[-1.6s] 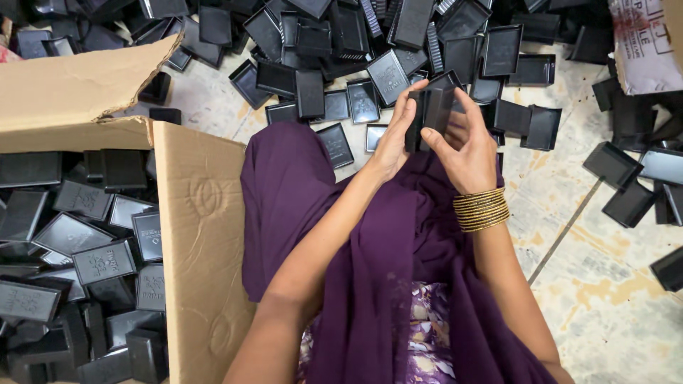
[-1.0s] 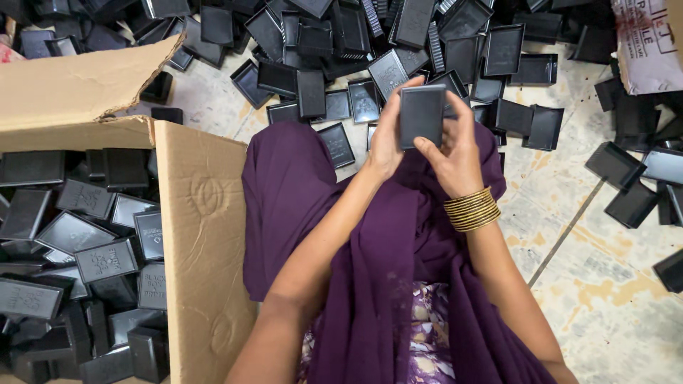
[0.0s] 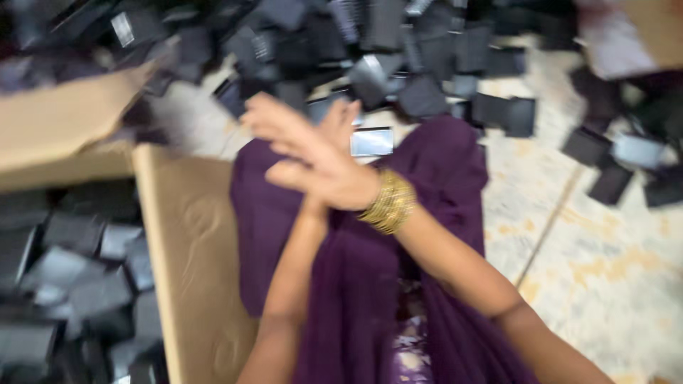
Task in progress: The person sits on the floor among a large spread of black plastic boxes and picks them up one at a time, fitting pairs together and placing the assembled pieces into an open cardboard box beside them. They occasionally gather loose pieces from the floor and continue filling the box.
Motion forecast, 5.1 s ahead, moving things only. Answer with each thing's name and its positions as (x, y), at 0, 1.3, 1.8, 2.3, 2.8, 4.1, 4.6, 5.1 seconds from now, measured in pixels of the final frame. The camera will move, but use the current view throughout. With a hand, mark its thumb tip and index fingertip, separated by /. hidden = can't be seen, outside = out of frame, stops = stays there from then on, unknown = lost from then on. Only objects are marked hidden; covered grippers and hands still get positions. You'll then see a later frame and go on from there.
black plastic case half: hidden hidden (458, 106) (446, 81) hidden hidden hidden hidden
bunch of black plastic case halves: hidden hidden hidden hidden hidden (407, 69) outside hidden
left hand: (347, 117)/(341, 103) (378, 137)/(374, 125) (356, 135)/(330, 103) (370, 132)/(367, 123) outside (375, 47)/(333, 13) (383, 5)/outside (307, 12)/outside
right hand: (309, 135)/(315, 79) outside (442, 112)/(486, 89) (450, 91)/(466, 72) (430, 8)/outside (408, 89)/(444, 34) outside (401, 50)/(425, 20)

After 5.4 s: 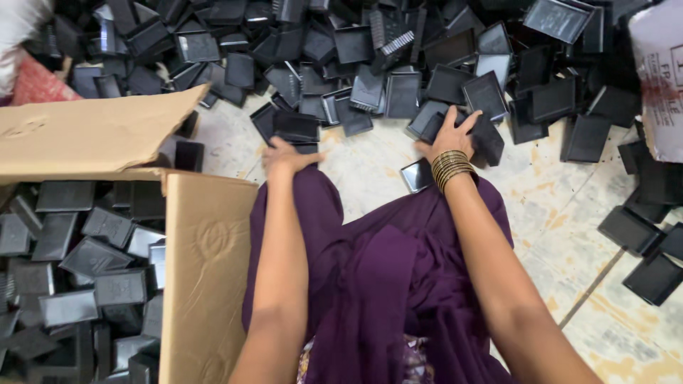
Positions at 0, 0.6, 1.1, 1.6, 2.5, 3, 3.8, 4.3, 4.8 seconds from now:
bunch of black plastic case halves: (459, 130) outside hidden hidden hidden hidden hidden hidden hidden
left hand: (327, 154)/(265, 127) outside (281, 170)/(272, 150) (231, 250)/(253, 242) (270, 382)/(283, 357) (296, 276)/(304, 277) (323, 294)/(320, 300) (326, 290)/(321, 297) (298, 200)/(287, 203)
right hand: (413, 146)/(458, 99) outside (509, 209)/(528, 187) (502, 299)/(510, 275) (476, 285)/(474, 266) (480, 289)/(479, 276) (524, 284)/(520, 281) (549, 305)/(543, 304) (609, 111)/(605, 109)

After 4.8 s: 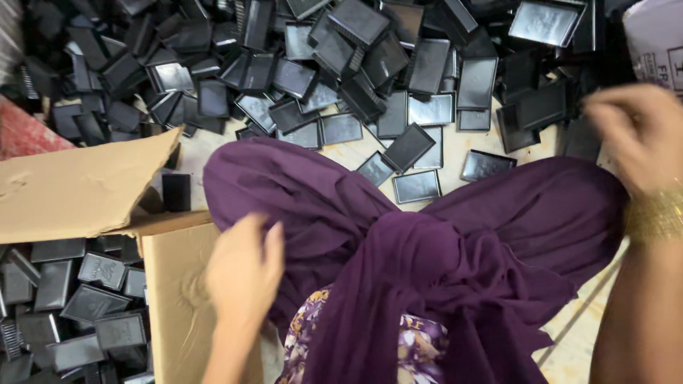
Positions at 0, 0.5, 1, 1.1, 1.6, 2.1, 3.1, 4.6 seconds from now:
black plastic case half: (361, 99) (361, 99) (361, 99) (361, 99) (365, 94) (366, 108) (353, 110) (356, 116)
black plastic case half: hidden hidden hidden hidden (487, 8) (370, 99) (352, 107) (353, 115)
left hand: (281, 238)/(272, 239) (420, 181)/(403, 173) (391, 121)/(379, 124) (389, 112)/(375, 115) (379, 109)/(369, 102) (337, 88)/(362, 80) (318, 93)/(334, 69) (312, 89)/(334, 91)
right hand: (596, 123)/(592, 117) (467, 164)/(486, 160) (460, 41)/(480, 39) (464, 24)/outside (482, 31)/(488, 10) (370, 109)/(384, 81) (349, 143)/(356, 92) (360, 140)/(354, 87)

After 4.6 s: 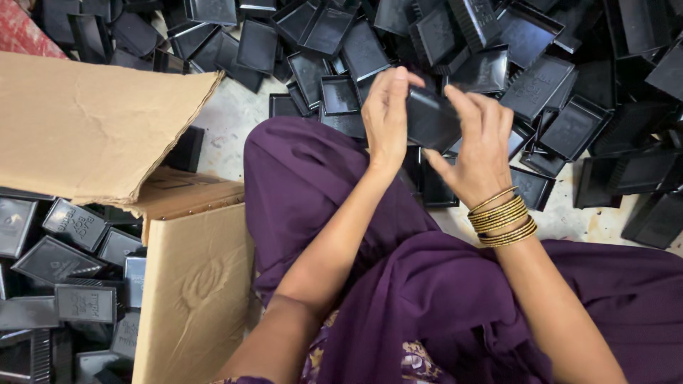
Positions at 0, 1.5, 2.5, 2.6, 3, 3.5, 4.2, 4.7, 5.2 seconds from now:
black plastic case half: hidden hidden (408, 91) (416, 95) (422, 98) (412, 97) (410, 96) (415, 102) (410, 95)
black plastic case half: hidden hidden outside (567, 15) (438, 92) (429, 89) (420, 93) (425, 101) (438, 90)
left hand: (394, 73)/(414, 81) (365, 76)/(387, 76) (381, 60)/(407, 42) (396, 63)/(417, 48) (425, 76)/(430, 58) (381, 65)/(418, 45) (383, 69)/(413, 51) (395, 62)/(421, 56) (380, 61)/(421, 48)
right hand: (429, 151)/(455, 88) (491, 102)/(486, 85) (587, 4)/outside (568, 42)/(603, 10) (421, 132)/(460, 94) (422, 118)/(452, 65) (410, 125)/(435, 71) (426, 122)/(444, 71) (429, 117)/(457, 62)

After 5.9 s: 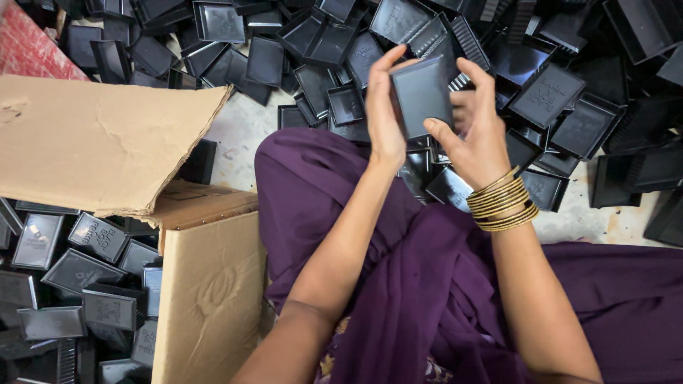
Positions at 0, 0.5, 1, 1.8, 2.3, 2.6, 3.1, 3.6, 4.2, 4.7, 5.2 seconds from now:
black plastic case half: (420, 98) (387, 123) hidden hidden hidden hidden hidden hidden hidden hidden hidden
black plastic case half: (424, 97) (389, 123) hidden hidden hidden hidden hidden hidden hidden hidden hidden
black plastic case half: hidden hidden (466, 107) (466, 107) (475, 96) (440, 98) (434, 103) stops
black plastic case half: hidden hidden (560, 92) (586, 65) (611, 58) (466, 96) (465, 86) (453, 94) (446, 100) stops
left hand: (375, 75)/(400, 56) (333, 79)/(371, 112) (334, 88)/(361, 79) (462, 132)/(459, 108) (452, 106)/(455, 106) (425, 92)/(445, 81) (415, 82)/(437, 53) (417, 83)/(439, 54) (411, 89)/(432, 57) stops
right hand: (421, 128)/(452, 69) (402, 150)/(412, 129) (249, 223)/(234, 160) (585, 81)/(621, 57) (568, 87)/(619, 69) (457, 122)/(484, 90) (454, 116)/(485, 73) (433, 128)/(468, 76) (429, 131)/(459, 75) (427, 131)/(461, 72) (427, 133)/(462, 70)

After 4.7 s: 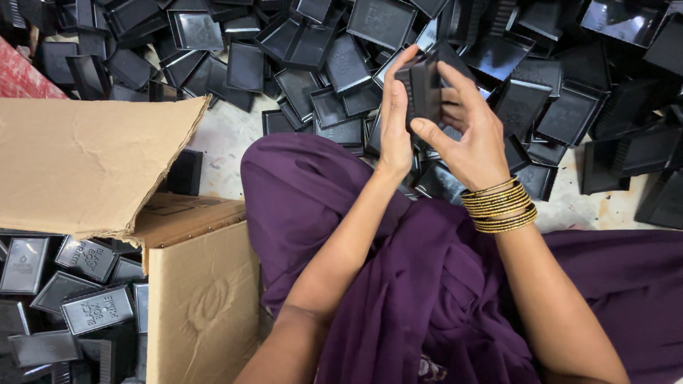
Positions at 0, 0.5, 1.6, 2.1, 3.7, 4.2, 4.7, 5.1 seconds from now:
black plastic case half: (414, 94) (417, 94) (395, 125) (334, 88) hidden hidden hidden hidden
black plastic case half: (426, 91) (426, 93) (396, 130) (315, 91) hidden hidden hidden hidden
black plastic case half: hidden hidden hidden hidden hidden hidden (425, 117) (425, 96)
left hand: (391, 83)/(412, 53) (394, 86)/(412, 53) (346, 79)/(371, 105) (325, 90)/(366, 69) (373, 80)/(394, 80) (423, 111)/(447, 61) (424, 143)/(410, 92) (414, 80)/(426, 50)
right hand: (412, 127)/(442, 66) (412, 130)/(442, 64) (403, 144)/(420, 124) (334, 183)/(327, 152) unknown

